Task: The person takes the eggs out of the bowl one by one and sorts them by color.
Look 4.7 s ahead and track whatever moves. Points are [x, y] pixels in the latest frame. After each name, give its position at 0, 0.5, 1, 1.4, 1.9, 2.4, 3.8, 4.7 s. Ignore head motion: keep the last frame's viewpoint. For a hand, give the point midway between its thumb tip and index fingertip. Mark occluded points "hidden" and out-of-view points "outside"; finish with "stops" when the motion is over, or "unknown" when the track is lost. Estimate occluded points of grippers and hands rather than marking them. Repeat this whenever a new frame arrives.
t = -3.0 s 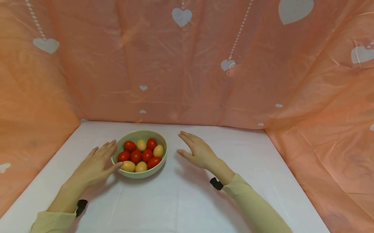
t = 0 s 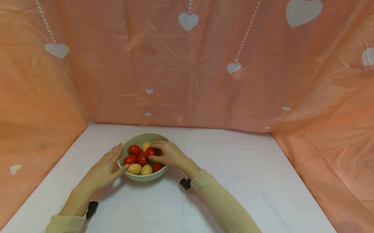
red egg: [151, 153] [158, 149] [178, 141] [189, 143] [191, 149] [192, 152] [192, 153] hidden
right hand: [147, 153] [155, 148] [175, 142] [185, 143] [188, 149] [188, 153] [187, 154] [164, 145]

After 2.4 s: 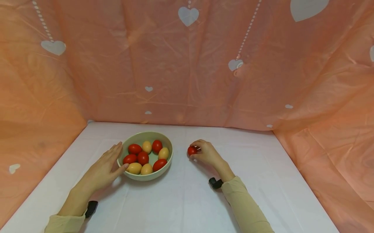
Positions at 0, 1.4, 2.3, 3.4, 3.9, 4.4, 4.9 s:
right hand: [188, 152] [187, 153] [164, 144] [138, 155] [137, 158] [137, 157] [139, 153]

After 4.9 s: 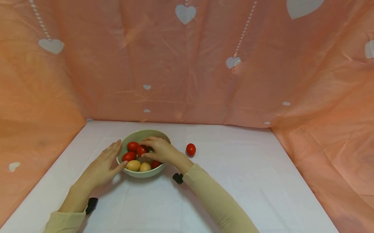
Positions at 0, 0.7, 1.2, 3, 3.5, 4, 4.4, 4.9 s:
red egg: [142, 150] [155, 146] [177, 141] [202, 149] stops
right hand: [138, 151] [152, 146] [174, 141] [199, 147] [198, 148] [197, 149] [198, 148] [194, 140]

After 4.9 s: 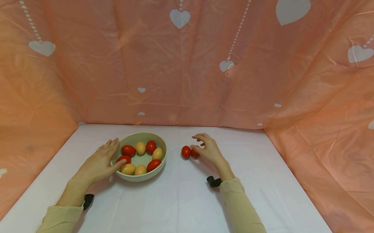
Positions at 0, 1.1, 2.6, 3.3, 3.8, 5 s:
red egg: [129, 151] [129, 151] [128, 152] [129, 151] [130, 150] [157, 138]
right hand: [189, 142] [147, 142] [125, 152] [125, 152] [127, 151] [154, 139]

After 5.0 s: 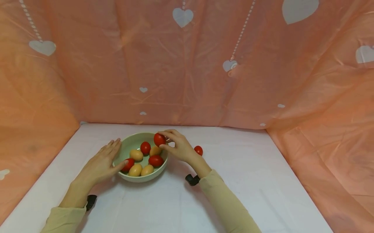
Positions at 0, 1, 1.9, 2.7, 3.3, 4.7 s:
red egg: [160, 139] [199, 138] [210, 148] [208, 153] [208, 153] hidden
right hand: [156, 140] [195, 137] [207, 146] [205, 151] [205, 150] [173, 134]

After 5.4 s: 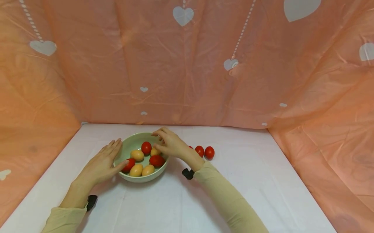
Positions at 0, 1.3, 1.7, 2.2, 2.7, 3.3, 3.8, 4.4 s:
right hand: [150, 141] [138, 147] [139, 149] [139, 153] [139, 152] [138, 149] [137, 145] [142, 143]

